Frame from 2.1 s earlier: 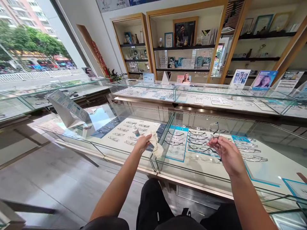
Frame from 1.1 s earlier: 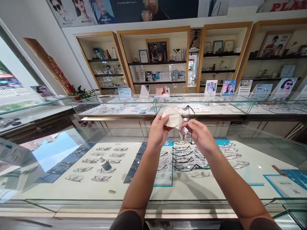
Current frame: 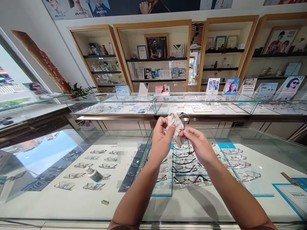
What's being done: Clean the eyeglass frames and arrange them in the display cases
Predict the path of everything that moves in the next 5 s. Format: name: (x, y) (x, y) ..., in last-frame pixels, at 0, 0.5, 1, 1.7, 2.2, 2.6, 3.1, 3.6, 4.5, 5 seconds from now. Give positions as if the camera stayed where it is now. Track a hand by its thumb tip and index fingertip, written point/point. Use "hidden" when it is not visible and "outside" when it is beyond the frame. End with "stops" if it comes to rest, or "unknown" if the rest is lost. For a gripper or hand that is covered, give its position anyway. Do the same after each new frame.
cream cleaning cloth: (176, 127) (176, 131) (176, 130) (177, 127) (176, 126) (176, 125) (174, 127) (177, 129) (187, 135) (188, 135)
dark rectangular eyeglasses: (183, 130) (181, 132) (182, 131) (182, 130) (181, 130) (181, 130) (177, 128) (179, 130) (192, 121) (192, 121)
left hand: (177, 123)/(170, 128) (178, 123)/(174, 120) (175, 122)/(177, 123) (179, 123)/(182, 124) (178, 123)/(182, 120) (181, 127)/(184, 126) (174, 122)/(180, 129) (179, 125)/(179, 132) (190, 128)/(191, 138) (198, 136)/(194, 134)
right hand: (183, 130)/(180, 136) (182, 132)/(179, 140) (183, 131)/(180, 140) (182, 134)/(179, 141) (182, 134)/(180, 141) (181, 135)/(179, 142) (180, 136)/(178, 144) (182, 137)/(179, 144) (195, 121)/(191, 126) (194, 122)/(191, 128)

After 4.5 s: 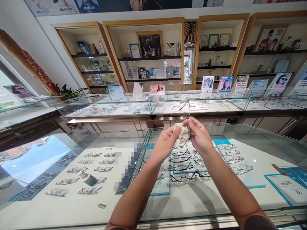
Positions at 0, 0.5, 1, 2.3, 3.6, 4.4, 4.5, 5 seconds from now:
cream cleaning cloth: (181, 134) (181, 134) (183, 134) (179, 138) (185, 138) (151, 152) (137, 159) (120, 177)
dark rectangular eyeglasses: (186, 120) (185, 120) (185, 122) (184, 123) (187, 121) (192, 132) (188, 141) (193, 164)
left hand: (183, 127)/(185, 137) (191, 134)/(188, 132) (181, 129)/(186, 131) (182, 131)/(182, 135) (190, 139)/(190, 134) (140, 142)/(147, 141) (128, 152)/(134, 151) (122, 172)/(114, 163)
right hand: (188, 120)/(184, 124) (187, 121)/(184, 127) (186, 124)/(182, 128) (184, 127)/(179, 131) (188, 125)/(185, 129) (193, 135)/(190, 139) (191, 144)/(188, 148) (196, 167)/(195, 172)

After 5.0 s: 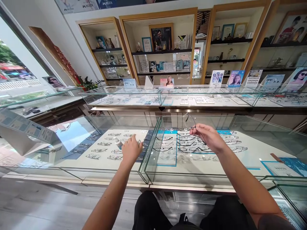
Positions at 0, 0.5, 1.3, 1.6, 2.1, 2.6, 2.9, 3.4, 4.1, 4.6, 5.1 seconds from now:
dark rectangular eyeglasses: (194, 127) (191, 125) (184, 111) (184, 106) (183, 100) stops
left hand: (141, 141)/(135, 135) (190, 130)/(189, 110) (183, 116)/(182, 102) (182, 111)/(178, 100) (179, 104)/(171, 95) (179, 103)/(169, 95) stops
right hand: (196, 127)/(195, 133) (196, 126)/(198, 133) (190, 112)/(193, 119) (195, 105)/(194, 106) (191, 106)/(195, 96) (191, 104)/(198, 97) (191, 104)/(197, 96) (190, 104)/(195, 97) (191, 104)/(197, 96) (190, 104)/(195, 97) (200, 97)/(197, 97)

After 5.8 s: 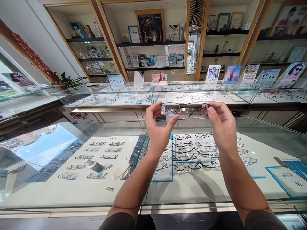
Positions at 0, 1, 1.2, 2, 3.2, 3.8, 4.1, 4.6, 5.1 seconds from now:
dark rectangular eyeglasses: (185, 109) (190, 112) (188, 112) (186, 116) (188, 115) (171, 131) (159, 143) (161, 141) (162, 142)
left hand: (178, 115)/(162, 104) (183, 118)/(170, 105) (182, 118)/(167, 104) (187, 126)/(178, 107) (188, 121)/(188, 122) (170, 133)/(168, 136) (152, 146)/(153, 146) (156, 141)/(155, 140) (160, 145)/(158, 140)
right hand: (208, 109)/(206, 107) (214, 106)/(205, 108) (214, 106)/(206, 106) (194, 118)/(192, 122) (189, 120)/(185, 118) (195, 133)/(190, 134) (193, 151)/(191, 155) (212, 179)/(210, 182) (214, 177)/(212, 183)

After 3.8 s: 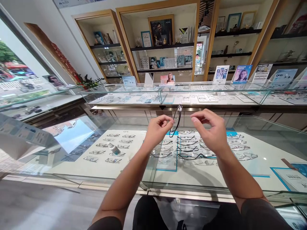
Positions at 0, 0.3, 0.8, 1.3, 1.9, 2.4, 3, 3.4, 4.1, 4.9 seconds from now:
dark rectangular eyeglasses: (176, 121) (165, 133) (167, 134) (168, 135) hidden hidden hidden hidden hidden hidden
thin round metal eyeglasses: hidden hidden hidden hidden hidden (167, 126) (183, 125) (187, 128) (192, 110) (188, 111)
left hand: (175, 122)/(173, 125) (160, 134)/(161, 135) (163, 133)/(162, 133) (166, 138)/(165, 134) (167, 132)/(166, 128) (166, 127)/(164, 125) (184, 126)/(182, 128) (186, 131)/(184, 132) (194, 112)/(191, 114) (188, 111)/(186, 115)
right hand: (193, 119)/(190, 120) (192, 136)/(191, 140) (210, 165)/(209, 170) (212, 164)/(210, 170) (211, 165)/(209, 172) (210, 165)/(208, 173) (190, 131)/(190, 133) (186, 131)/(187, 132) (193, 111)/(195, 116) (208, 101)/(212, 95)

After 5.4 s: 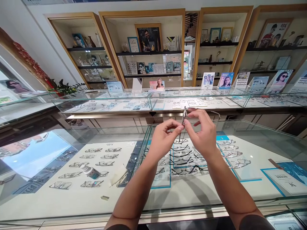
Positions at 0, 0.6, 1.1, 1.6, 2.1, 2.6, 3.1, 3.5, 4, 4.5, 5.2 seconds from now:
thin round metal eyeglasses: (184, 124) (178, 120) (167, 121) (177, 123) (165, 156) (203, 182) (222, 187) (213, 171) (184, 127) (174, 125) (175, 124)
small white spray bottle: (92, 172) (92, 172) (92, 172) (92, 172) (92, 172) (92, 173) (92, 172) (130, 150) (160, 129) (164, 125) (165, 124)
left hand: (184, 126)/(182, 130) (178, 122)/(177, 125) (166, 115)/(165, 117) (178, 127)/(177, 129) (130, 163)/(122, 151) (103, 170)/(89, 168) (93, 161)/(104, 168) (107, 130)/(135, 159) (151, 112)/(165, 137) (162, 112)/(166, 132) (165, 113)/(166, 132)
right hand: (187, 121)/(187, 118) (196, 123)/(187, 117) (190, 125)/(190, 130) (175, 136)/(173, 126) (166, 166)/(164, 156) (201, 189)/(198, 181) (220, 192)/(216, 185) (213, 174)/(208, 168) (182, 131)/(177, 132) (175, 126)/(170, 130) (176, 124)/(171, 129)

